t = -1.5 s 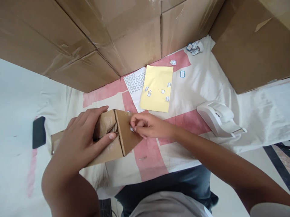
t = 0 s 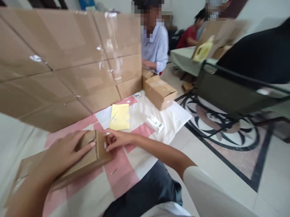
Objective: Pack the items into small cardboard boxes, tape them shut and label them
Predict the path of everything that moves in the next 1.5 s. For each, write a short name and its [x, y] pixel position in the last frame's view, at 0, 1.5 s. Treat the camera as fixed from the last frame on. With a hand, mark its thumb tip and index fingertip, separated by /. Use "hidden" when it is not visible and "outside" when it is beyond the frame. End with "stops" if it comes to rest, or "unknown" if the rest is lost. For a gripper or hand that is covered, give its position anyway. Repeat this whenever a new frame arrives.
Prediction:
small brown cardboard box: [68, 160] [183, 112]
left hand: [95, 140]/[93, 134] [102, 145]/[104, 142]
right hand: [109, 157]/[102, 136] [183, 127]/[199, 116]

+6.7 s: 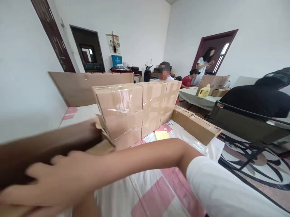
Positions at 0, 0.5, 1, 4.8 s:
long cardboard box with torn flap: hidden [184, 173] [194, 194] [158, 178]

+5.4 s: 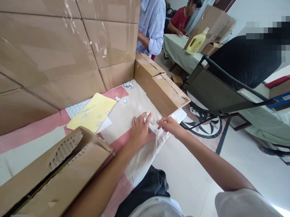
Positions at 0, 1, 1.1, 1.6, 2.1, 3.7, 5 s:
long cardboard box with torn flap: [57, 178] [57, 178] [57, 178] [57, 178] [57, 178] [57, 178] [52, 172]
strip of clear tape: hidden hidden hidden hidden [162, 135] [89, 184] [55, 170]
right hand: [154, 121]/[162, 127] [158, 129]/[168, 133] [158, 129]/[168, 133] [159, 130]/[168, 133] [162, 136]/[173, 137] [111, 150]/[99, 137] [78, 145]/[66, 154]

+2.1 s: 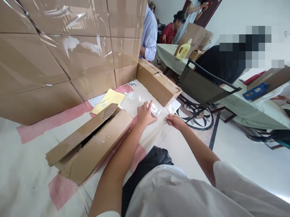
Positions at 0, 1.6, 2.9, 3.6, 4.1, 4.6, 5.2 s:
long cardboard box with torn flap: [91, 143] [91, 143] [92, 137] [93, 139] [92, 140] [91, 142] [90, 141]
strip of clear tape: [164, 117] [128, 129] [107, 122] [102, 120] [100, 120] [98, 122] [100, 120]
right hand: [164, 118]/[172, 119] [136, 115]/[130, 106] [117, 110]/[110, 116] stops

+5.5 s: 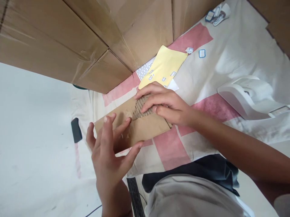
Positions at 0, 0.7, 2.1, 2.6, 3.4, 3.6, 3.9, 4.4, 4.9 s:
long cardboard box with torn flap: [131, 124] [130, 125] [121, 134] stops
white sheet of label stickers: [145, 71] [145, 71] [145, 71] [145, 71] [150, 81] [165, 80] [205, 131] [197, 135] [189, 136]
yellow backing sheet: [163, 68] [163, 68] [163, 68] [150, 77] [183, 66] stops
strip of clear tape: [130, 117] [128, 118] [108, 147] stops
left hand: [143, 142]/[111, 117] [140, 138]/[124, 124] [211, 148]/[207, 150] [211, 148]/[206, 150] [207, 147]/[210, 151] [208, 148]/[211, 150] [179, 128]/[205, 125] [200, 137]/[188, 118] [227, 171]/[226, 162]
right hand: [153, 108]/[143, 116] [151, 109]/[144, 116] [206, 58]/[201, 55] [170, 80]/[160, 75] [154, 98]/[153, 92] [178, 85]/[175, 80] [220, 173]/[207, 165] unknown

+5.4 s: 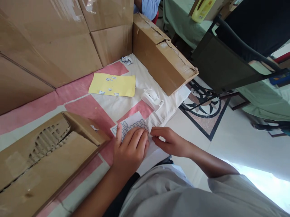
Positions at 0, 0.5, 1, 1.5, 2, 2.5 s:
long cardboard box with torn flap: [45, 162] [45, 162] [45, 162] [47, 181] [62, 171] [65, 169]
white sheet of label stickers: [134, 131] [118, 106] [120, 104] stops
small white label sticker: [149, 135] [144, 133] [138, 131] [101, 140] [109, 143] [107, 145]
left hand: [146, 136]/[148, 133] [135, 134]/[139, 132] [135, 141]/[134, 136] [4, 208]/outside [36, 189]/[21, 152] [41, 187]/[24, 150]
right hand: [154, 140]/[157, 145] [133, 101]/[128, 100] [135, 128]/[144, 131] [107, 136]/[106, 140] [115, 138]/[116, 142] [114, 136]/[111, 144]

